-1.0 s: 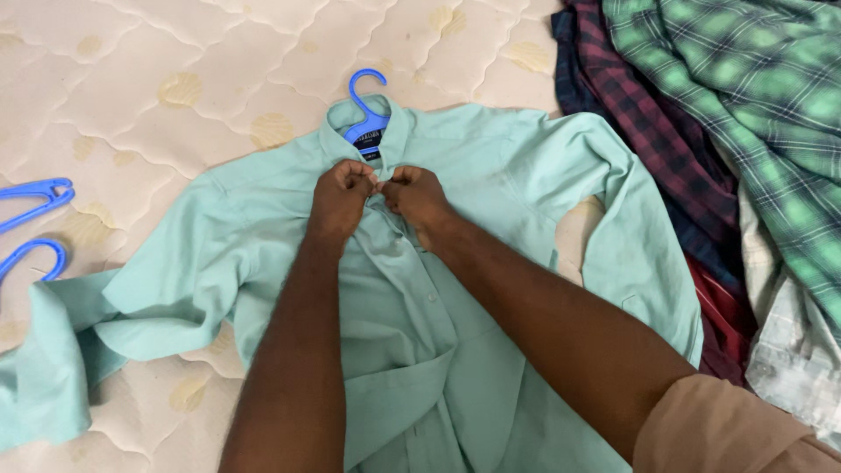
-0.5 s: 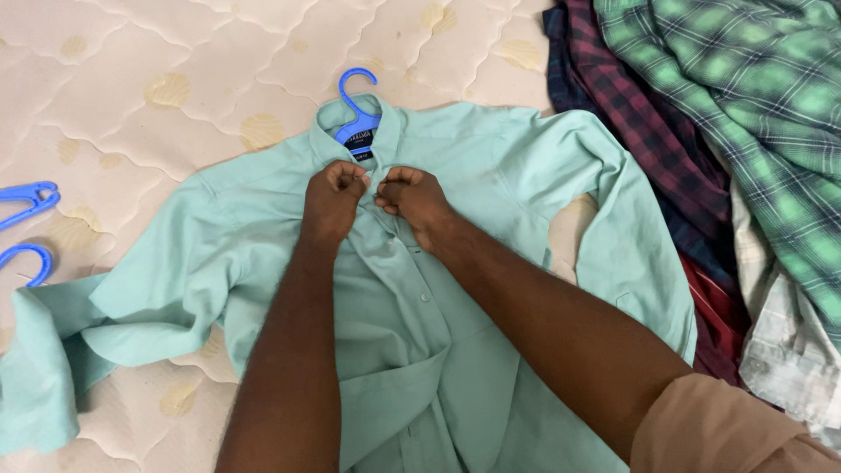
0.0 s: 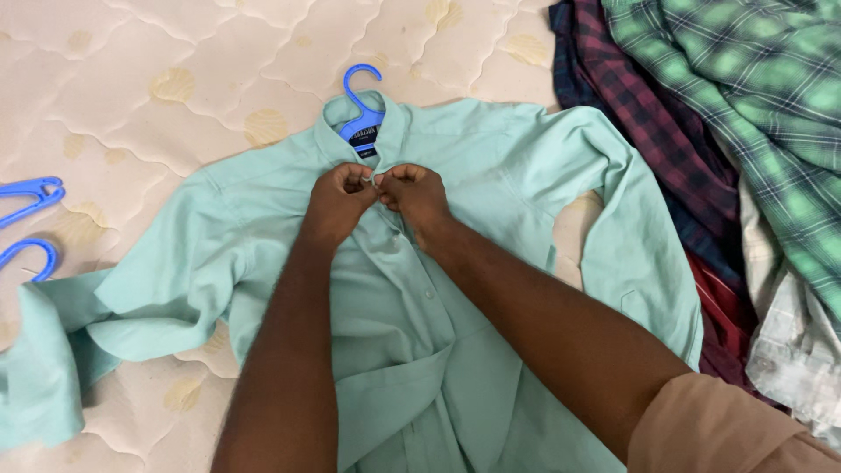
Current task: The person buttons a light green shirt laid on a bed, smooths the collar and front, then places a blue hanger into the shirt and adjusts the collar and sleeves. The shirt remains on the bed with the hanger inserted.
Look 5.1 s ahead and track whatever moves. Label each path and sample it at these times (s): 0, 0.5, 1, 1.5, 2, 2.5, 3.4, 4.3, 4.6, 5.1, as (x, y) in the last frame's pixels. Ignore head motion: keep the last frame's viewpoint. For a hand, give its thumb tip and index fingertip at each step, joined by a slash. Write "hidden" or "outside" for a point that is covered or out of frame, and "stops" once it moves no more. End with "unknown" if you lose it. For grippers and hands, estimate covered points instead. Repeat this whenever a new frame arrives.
left hand: (374, 187)/(374, 180) (371, 182)/(372, 180) (367, 182)/(368, 178) (368, 183)/(368, 180) (368, 184)/(368, 179) (355, 180)/(349, 170) (395, 261)/(397, 241) (391, 236)/(383, 232) stops
right hand: (380, 179)/(380, 183) (377, 184)/(379, 192) (375, 183)/(379, 196) (381, 184)/(381, 195) (386, 192)/(379, 193) (388, 195)/(377, 183) (417, 207)/(414, 209) (407, 234)/(404, 225) (403, 231)/(409, 230) (401, 232)/(400, 229)

